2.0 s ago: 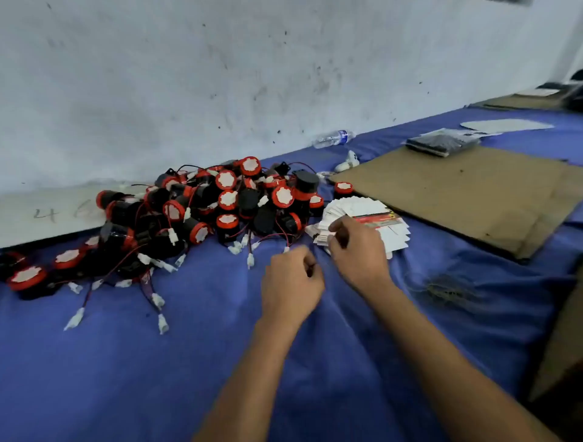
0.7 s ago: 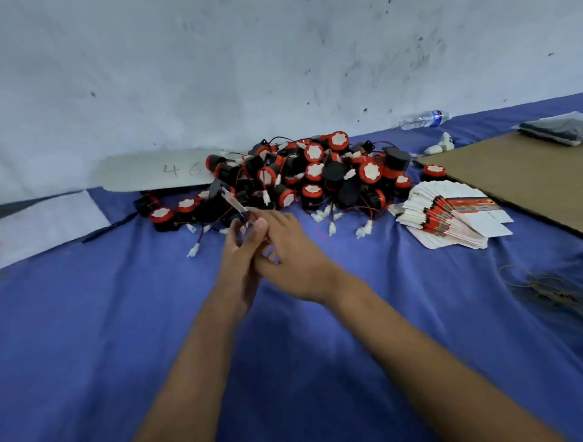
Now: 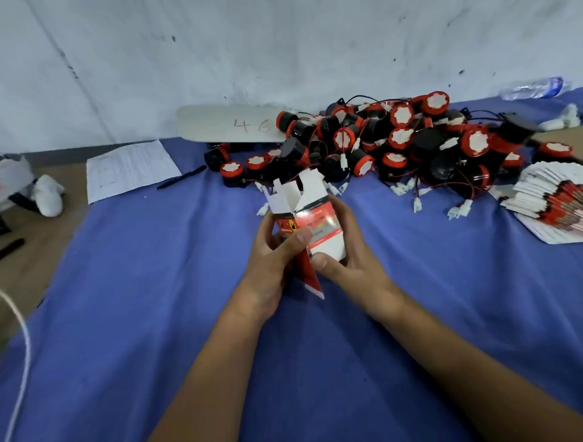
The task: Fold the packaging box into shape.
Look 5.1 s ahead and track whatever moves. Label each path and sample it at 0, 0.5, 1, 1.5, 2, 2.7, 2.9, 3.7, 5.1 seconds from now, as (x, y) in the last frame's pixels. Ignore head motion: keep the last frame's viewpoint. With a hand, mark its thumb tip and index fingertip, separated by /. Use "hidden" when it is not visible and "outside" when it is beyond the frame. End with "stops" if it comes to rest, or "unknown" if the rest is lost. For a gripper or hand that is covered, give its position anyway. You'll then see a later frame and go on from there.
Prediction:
red and white packaging box: (308, 228) (325, 228) (337, 226) (335, 217) (339, 223) (334, 223) (333, 220) (334, 225) (323, 228)
left hand: (311, 231)/(302, 210) (336, 250)/(297, 191) (338, 258)/(338, 214) (340, 238)/(331, 199) (338, 242)/(335, 209) (341, 248)/(336, 230) (336, 248)/(331, 218) (335, 249)/(327, 199) (331, 241)/(307, 196)
right hand: (310, 246)/(324, 198) (335, 218)/(330, 201) (335, 220)/(341, 205) (357, 201)/(350, 184) (350, 221)/(345, 192) (348, 215)/(336, 186) (340, 218)/(336, 190) (352, 217)/(342, 184) (336, 223)/(326, 186)

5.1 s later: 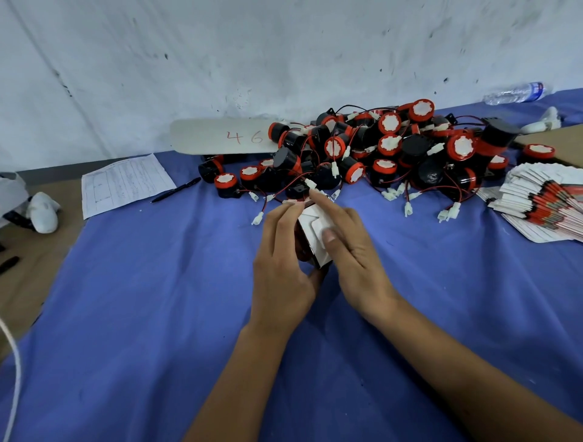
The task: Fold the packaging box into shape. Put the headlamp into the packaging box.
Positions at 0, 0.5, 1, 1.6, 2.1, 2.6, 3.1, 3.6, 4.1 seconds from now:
red and white packaging box: (316, 234) (330, 234) (321, 229) (321, 222) (331, 213) (295, 224) (281, 247) (280, 253) (286, 250)
black and red headlamp with wire: (430, 171) (430, 171) (430, 171) (400, 189) (382, 199) (356, 198) (290, 212) (279, 244) (279, 257)
left hand: (325, 247)/(299, 204) (327, 251)/(313, 206) (332, 259)/(308, 210) (300, 235)/(277, 215) (344, 237)/(304, 193) (309, 237)/(271, 207) (300, 262)/(269, 238) (306, 271)/(273, 236) (300, 269)/(277, 236)
right hand: (328, 229)/(317, 193) (328, 229)/(333, 206) (325, 241)/(335, 215) (411, 191)/(409, 175) (374, 215)/(389, 189) (333, 212)/(362, 183) (290, 218)/(294, 170) (286, 263)/(282, 229) (290, 243)/(290, 239)

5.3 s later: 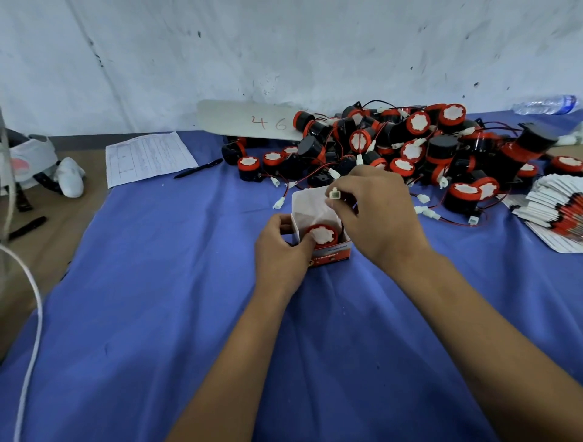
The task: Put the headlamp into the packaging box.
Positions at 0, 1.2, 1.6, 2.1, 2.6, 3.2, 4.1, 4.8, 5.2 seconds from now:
red and white packaging box: (323, 239) (319, 237) (326, 242) (325, 240) (324, 241) (327, 242) (334, 247) (334, 243) (338, 243)
black and red headlamp with wire: (322, 236) hidden hidden hidden hidden hidden (336, 244) stops
left hand: (317, 230)/(303, 220) (318, 239)/(305, 226) (323, 244)/(309, 225) (319, 255)/(309, 223) (320, 256)/(311, 225) (301, 221)/(310, 228) (324, 232)/(322, 212) (324, 232)/(326, 227) (328, 240)/(337, 225)
right hand: (334, 193)/(335, 198) (294, 230)/(311, 238) (303, 231)/(310, 240) (310, 239)/(313, 240) (305, 232)/(310, 239) (314, 238)/(330, 256) (350, 221)/(348, 195) (329, 236)/(331, 222) (347, 230)/(341, 224)

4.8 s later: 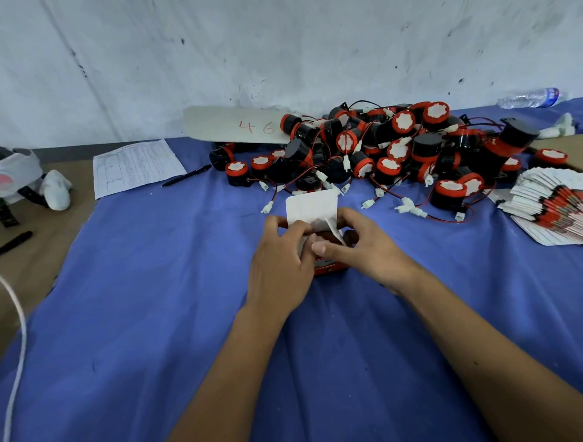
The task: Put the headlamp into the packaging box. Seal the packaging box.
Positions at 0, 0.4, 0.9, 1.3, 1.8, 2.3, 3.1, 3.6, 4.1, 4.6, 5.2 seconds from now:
red and white packaging box: (321, 246) (326, 245) (325, 245) (325, 247) (322, 257) (321, 257) (316, 258) (319, 258) (319, 254) (315, 251) (315, 250)
left hand: (311, 235)/(313, 230) (315, 243)/(325, 227) (319, 243)/(321, 235) (317, 244)/(323, 235) (299, 243)/(301, 226) (297, 249)/(307, 238) (309, 279)/(299, 226) (314, 276)/(306, 235) (316, 268)/(307, 229) (317, 270)/(302, 228) (305, 255)/(303, 234)
right hand: (316, 240)/(317, 225) (335, 232)/(328, 227) (334, 242)/(326, 229) (341, 221)/(324, 222) (333, 241)/(325, 235) (315, 267)/(316, 240) (316, 244)/(306, 231) (315, 251)/(309, 237) (311, 265)/(306, 235) (314, 246)/(301, 229) (336, 244)/(328, 236)

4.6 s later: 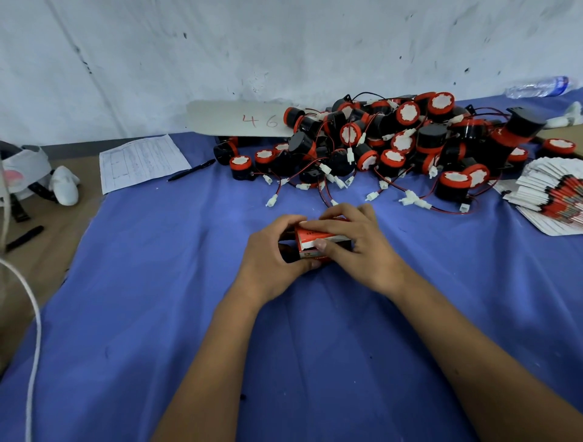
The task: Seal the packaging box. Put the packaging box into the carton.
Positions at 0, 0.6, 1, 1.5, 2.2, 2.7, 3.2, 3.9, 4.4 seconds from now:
red and white packaging box: (319, 242) (319, 242) (313, 241) (311, 240) (310, 239) outside hidden hidden hidden
red and white packaging box: hidden hidden hidden hidden outside outside outside outside (464, 194)
left hand: (321, 261)/(306, 220) (309, 247)/(307, 226) (313, 248)/(314, 222) (308, 245)/(307, 237) (305, 251)/(306, 242) outside unknown
right hand: (318, 238)/(305, 221) (340, 236)/(332, 228) (331, 239)/(327, 234) (326, 243)/(320, 239) (328, 248)/(332, 246) outside unknown

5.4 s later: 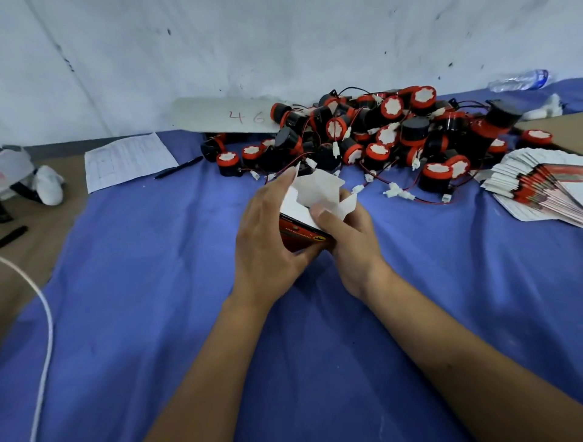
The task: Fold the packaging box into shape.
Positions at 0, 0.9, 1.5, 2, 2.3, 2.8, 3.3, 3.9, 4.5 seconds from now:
red and white packaging box: (312, 214) (314, 211) (309, 207) (311, 208) (314, 214) (310, 215) (303, 216) (298, 226) (303, 226)
black and red headlamp with wire: (435, 177) (435, 177) (435, 177) (435, 177) (435, 177) (435, 177) (435, 177) (435, 177) (379, 197)
left hand: (329, 236)/(287, 169) (332, 231)/(312, 201) (307, 230)/(308, 195) (320, 235)/(291, 175) (320, 232)/(303, 184) (321, 234)/(295, 182) (314, 243)/(286, 190) (286, 227)/(285, 217) (291, 218)/(284, 215)
right hand: (314, 208)/(311, 189) (338, 189)/(321, 172) (318, 206)/(304, 178) (310, 212)/(318, 178) (310, 213)/(314, 186) (312, 220)/(312, 194) (312, 217)/(313, 196) (393, 186)/(381, 179) (371, 192)/(392, 176)

